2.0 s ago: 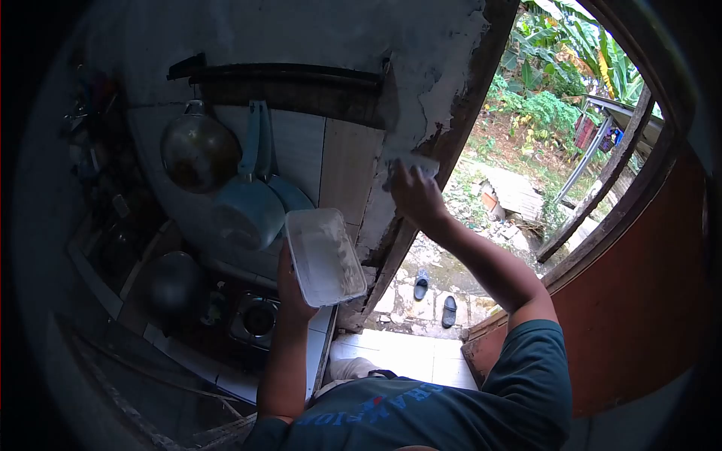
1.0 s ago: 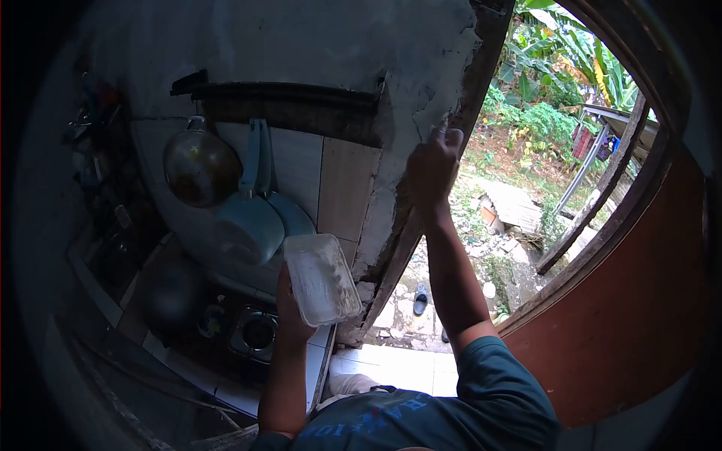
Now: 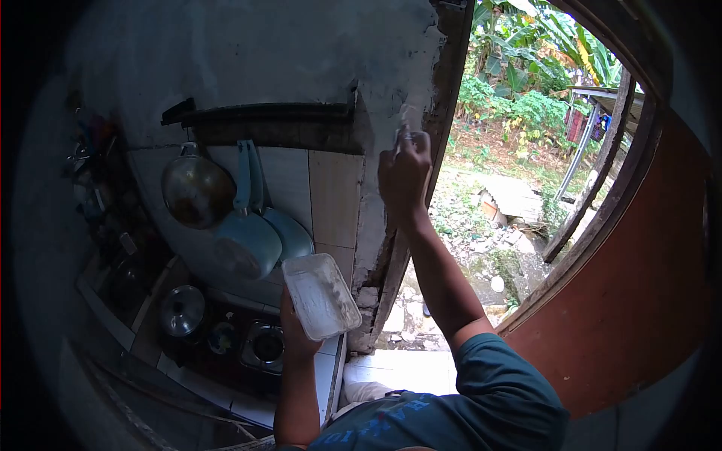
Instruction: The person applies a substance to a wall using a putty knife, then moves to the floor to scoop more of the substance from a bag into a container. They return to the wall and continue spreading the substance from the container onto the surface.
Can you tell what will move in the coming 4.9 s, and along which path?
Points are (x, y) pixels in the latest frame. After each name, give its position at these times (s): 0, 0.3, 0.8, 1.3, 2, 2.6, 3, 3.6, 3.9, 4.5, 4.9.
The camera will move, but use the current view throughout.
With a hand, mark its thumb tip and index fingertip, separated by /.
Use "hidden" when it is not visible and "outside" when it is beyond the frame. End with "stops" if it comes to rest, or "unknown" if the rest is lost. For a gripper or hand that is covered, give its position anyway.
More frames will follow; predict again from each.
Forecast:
rectangular translucent plastic container: (322, 297) (325, 292) (314, 295) (309, 288) (306, 287) (314, 280) (325, 275) (319, 246) (341, 227) (310, 117) (309, 64)
wide putty knife with stained red grip: (407, 122) (419, 105) (377, 101) (388, 198) (360, 255) (352, 279) (363, 277) (375, 248) (383, 216) (470, 41) outside
left hand: (291, 288)/(311, 272) (292, 280)/(317, 267) (282, 284)/(306, 269) (273, 279)/(300, 261) (266, 286)/(290, 266) (276, 278)/(295, 261) (288, 270)/(308, 253) (304, 266)/(293, 235) (330, 247)/(316, 210) (261, 99)/(303, 92) (259, 40)/(309, 36)
right hand: (395, 154)/(405, 124) (404, 123)/(412, 106) (360, 119)/(368, 106) (406, 206)/(402, 199) (373, 269)/(378, 265) (362, 298)/(353, 277) (376, 298)/(366, 275) (386, 266)/(383, 259) (388, 237)/(386, 228) (475, 66)/(477, 56) (452, 8)/outside

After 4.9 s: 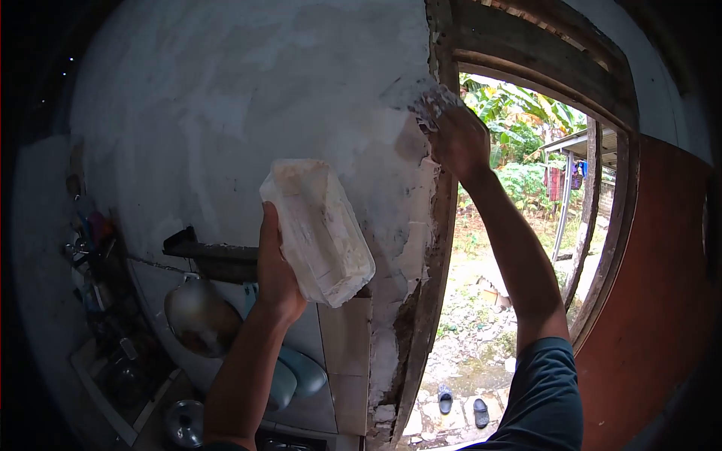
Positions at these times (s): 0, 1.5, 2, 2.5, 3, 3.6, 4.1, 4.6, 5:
rectangular translucent plastic container: (318, 232) (254, 241) (253, 251) (270, 250) (259, 263) (241, 271) (276, 276) (288, 280) (289, 281)
wide putty knife with stained red grip: (420, 99) (357, 197) (380, 200) (356, 118) (341, 158) (328, 135) (369, 225) (379, 232) (359, 127)
left hand: (265, 206)/(313, 195) (192, 232)/(231, 205) (196, 242)/(231, 216) (215, 237)/(247, 214) (203, 253)/(235, 228) (184, 263)/(219, 233) (213, 267)/(249, 240) (227, 268)/(264, 243) (229, 269)/(270, 242)
right hand: (444, 134)/(432, 111) (380, 187)/(371, 184) (389, 224)/(387, 221) (376, 127)/(370, 122) (351, 171)/(354, 171) (341, 136)/(343, 138) (388, 221)/(391, 220) (392, 250)/(399, 248) (374, 129)/(376, 129)

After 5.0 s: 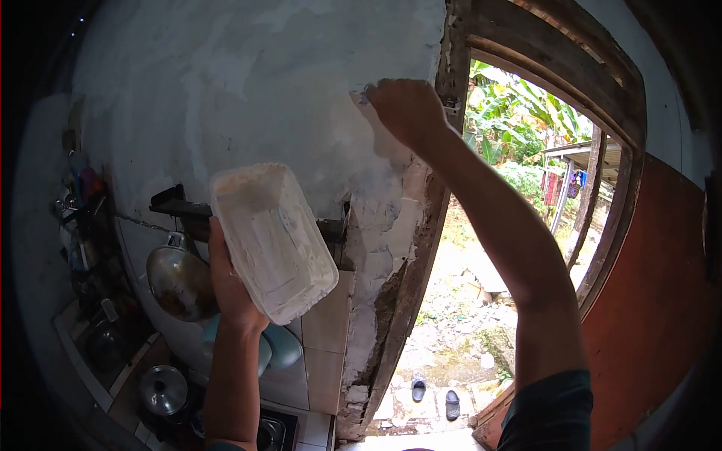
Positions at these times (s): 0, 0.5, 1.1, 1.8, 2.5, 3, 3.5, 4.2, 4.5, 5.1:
rectangular translucent plastic container: (273, 242) (264, 249) (255, 256) (258, 261) (261, 260) (298, 276) (368, 312) (403, 336) (370, 368) outside
wide putty knife with stained red grip: (363, 96) (395, 218) (406, 202) (390, 231) (390, 184) (421, 208) (409, 296) (422, 342) (436, 340) (387, 413)
right hand: (379, 100)/(380, 101) (390, 243)/(397, 239) (414, 214)/(409, 209) (388, 247)/(392, 241) (396, 198)/(399, 202) (424, 222)/(419, 216) (409, 297)/(406, 303) (440, 351)/(431, 346) (460, 339)/(448, 337) (392, 407)/(381, 409)

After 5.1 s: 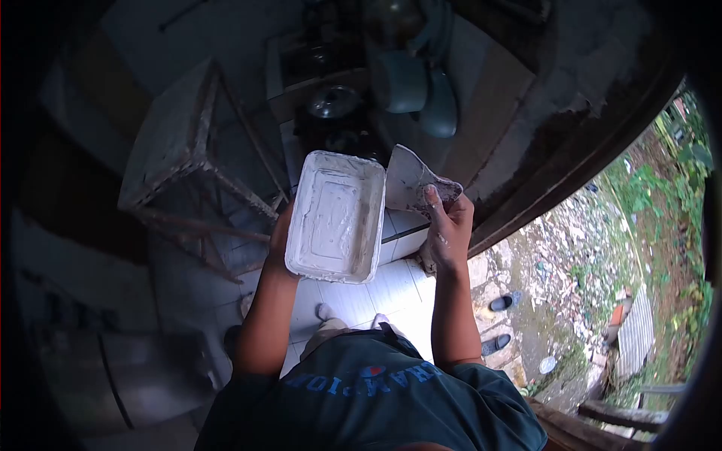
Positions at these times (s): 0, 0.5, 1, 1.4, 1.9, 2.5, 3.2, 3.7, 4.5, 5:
rectangular translucent plastic container: (336, 216) (210, 295) (156, 376) (146, 420) (161, 422) (175, 404) (186, 398) (200, 398) (251, 393) (248, 395)
wide putty knife with stained red grip: (416, 184) (240, 275) (191, 369) (160, 380) (161, 380) (160, 358) (177, 390) (191, 391) (246, 393) (244, 393)
small clear plastic cup: hidden hidden hidden hidden hidden hidden (238, 376) (238, 376) (240, 376) (253, 374)
left hand: (299, 200)/(325, 189) (184, 288)/(195, 272) (147, 379)/(148, 364) (147, 435)/(138, 417) (147, 430)/(145, 413) (167, 423)/(166, 400) (179, 413)/(181, 394) (198, 411)/(199, 400) (254, 404)/(254, 398) (252, 405)/(252, 399)
right hand: (428, 189)/(423, 186) (260, 269)/(258, 263) (199, 366)/(196, 364) (160, 368)/(159, 369) (150, 386)/(156, 389) (149, 359)/(153, 360) (162, 386)/(159, 381) (194, 349)/(201, 350) (240, 374)/(239, 375) (250, 373)/(247, 374)

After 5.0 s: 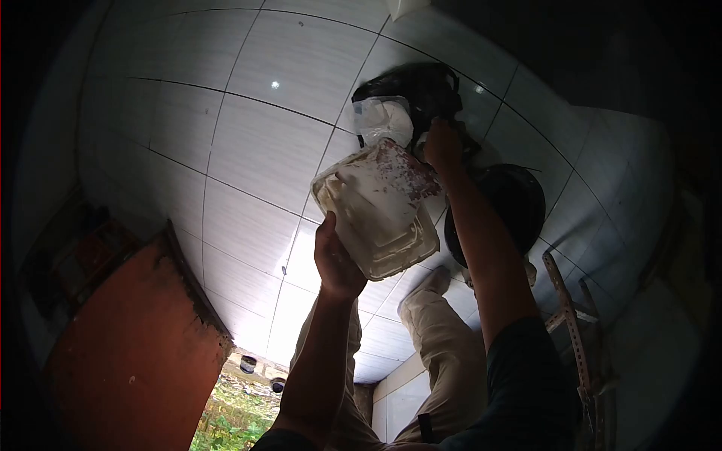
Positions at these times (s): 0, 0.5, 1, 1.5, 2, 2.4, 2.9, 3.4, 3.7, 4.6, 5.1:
rectangular translucent plastic container: (376, 212) (448, 224) (455, 235) (441, 235) (441, 238) (437, 239) (446, 225) (463, 228) (474, 234) (476, 235) (434, 223)
wide putty knife with stained red grip: (395, 180) (464, 195) (470, 207) (455, 203) (457, 207) (453, 211) (459, 197) (478, 202) (491, 209) (497, 211) (440, 192)
small clear plastic cup: (424, 144) (510, 205) (497, 212) (467, 223) (489, 228) (465, 219) (502, 225) (505, 262) (502, 273) (498, 278) (508, 263)
left hand: (327, 215)/(355, 191) (408, 226)/(423, 210) (426, 232)/(434, 215) (409, 235)/(421, 218) (403, 243)/(411, 221) (404, 246)/(412, 227) (420, 236)/(420, 219) (434, 233)/(442, 224) (443, 237)/(453, 228) (444, 237)/(438, 268) (402, 245)/(410, 217)
right hand: (430, 138)/(435, 126) (514, 206)/(525, 198) (497, 215)/(506, 214) (465, 230)/(476, 224) (484, 228)/(494, 230) (468, 229)/(470, 230) (506, 242)/(506, 236) (511, 283)/(516, 272) (503, 291)/(512, 285) (487, 296)/(513, 295) (500, 283)/(523, 277)

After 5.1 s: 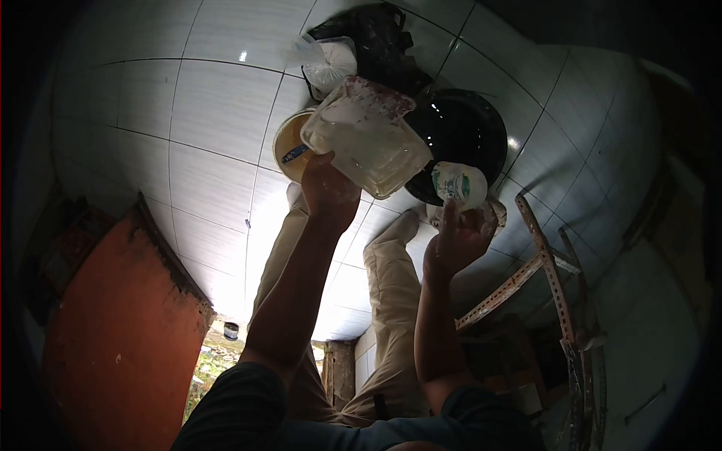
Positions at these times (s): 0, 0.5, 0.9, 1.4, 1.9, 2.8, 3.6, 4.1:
rectangular translucent plastic container: (364, 140) (308, 145) (312, 142) (355, 139) (411, 148) (453, 223) (441, 217) (445, 215)
wide putty knife with stained red grip: (370, 109) (305, 113) (320, 112) (385, 121) (465, 148) (470, 225) (456, 221) (463, 219)
small clear plastic cup: (459, 185) (390, 71) (393, 60) stops
left hand: (329, 163)/(341, 137) (274, 166)/(292, 141) (280, 163)/(295, 141) (321, 149)/(338, 133) (376, 157)/(386, 147) (433, 213)/(441, 223) (416, 210)/(424, 219) (422, 213)/(427, 215)
right hand: (447, 204)/(477, 199) (398, 65)/(407, 59) (366, 65)/(372, 57) (399, 133)/(409, 129) (468, 168)/(479, 159) (467, 211)/(468, 210) (473, 214)/(475, 215) (460, 233)/(467, 231)

